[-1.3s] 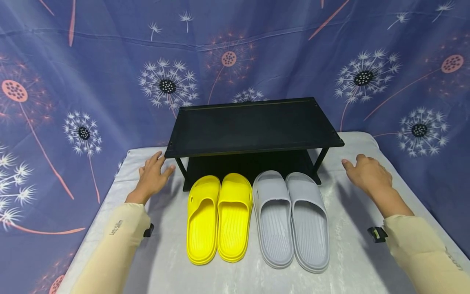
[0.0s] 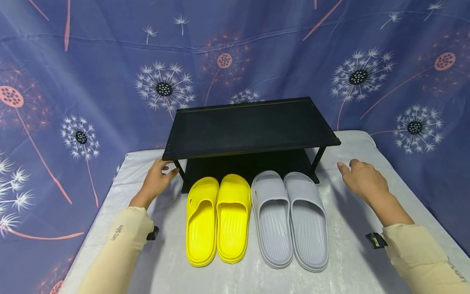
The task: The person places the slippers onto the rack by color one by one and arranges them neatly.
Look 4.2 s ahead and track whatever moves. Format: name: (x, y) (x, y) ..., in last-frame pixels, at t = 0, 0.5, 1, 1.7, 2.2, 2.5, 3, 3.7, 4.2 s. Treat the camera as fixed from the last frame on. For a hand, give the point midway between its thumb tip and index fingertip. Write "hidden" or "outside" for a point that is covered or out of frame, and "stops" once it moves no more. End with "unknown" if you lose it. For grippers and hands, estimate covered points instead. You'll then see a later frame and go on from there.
right hand: (353, 163) (351, 164) (350, 165) (345, 170) (340, 176) (336, 179) (332, 185) (328, 192) (324, 199)

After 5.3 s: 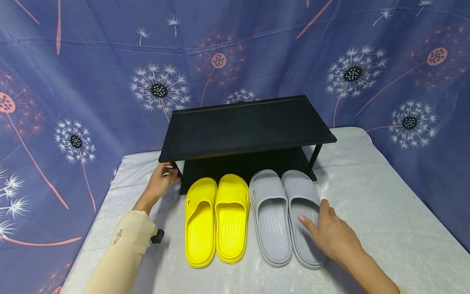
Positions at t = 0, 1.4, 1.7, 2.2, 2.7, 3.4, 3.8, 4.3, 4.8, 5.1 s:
right hand: (318, 210) (315, 236) (314, 238) (313, 240) (313, 241) (314, 238) (316, 236) (319, 233) (322, 232) (323, 230)

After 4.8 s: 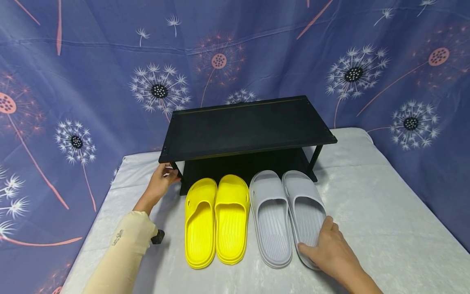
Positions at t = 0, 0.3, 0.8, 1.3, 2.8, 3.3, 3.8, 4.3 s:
gray slipper: (307, 218) (308, 216) (309, 214) (309, 212) (314, 208) (314, 208) (316, 204) (315, 197)
right hand: (322, 233) (323, 232) (325, 230) (325, 229) (332, 229) (335, 230) (336, 228) (333, 219)

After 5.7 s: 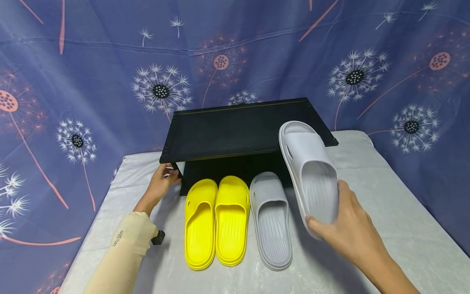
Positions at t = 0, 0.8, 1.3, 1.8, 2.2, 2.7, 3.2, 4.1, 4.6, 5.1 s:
gray slipper: (311, 178) (310, 167) (311, 161) (310, 157) (310, 152) (310, 147) (307, 144) (304, 137) (301, 135) (299, 132)
right hand: (330, 199) (329, 187) (328, 180) (328, 175) (329, 170) (329, 165) (327, 161) (323, 150) (321, 147) (316, 145)

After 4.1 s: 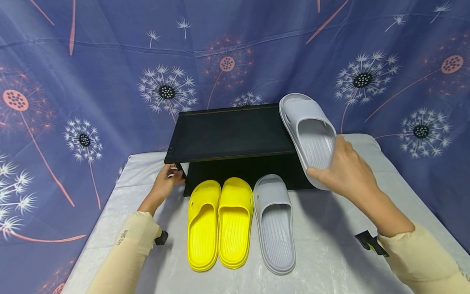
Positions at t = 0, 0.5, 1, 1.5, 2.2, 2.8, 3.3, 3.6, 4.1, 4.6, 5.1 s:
gray slipper: (310, 140) (307, 138) (304, 135) (302, 133) stops
right hand: (329, 153) (327, 151) (323, 148) (319, 145) (316, 140) (314, 139) (314, 135) (320, 130) (330, 134) (330, 150) (331, 163)

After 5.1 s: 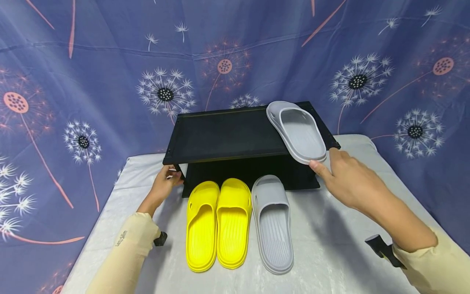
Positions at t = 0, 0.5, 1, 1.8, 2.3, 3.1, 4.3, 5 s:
right hand: (326, 162) (321, 167) (313, 185) (304, 197) (301, 201) (295, 214) (289, 226) (287, 228)

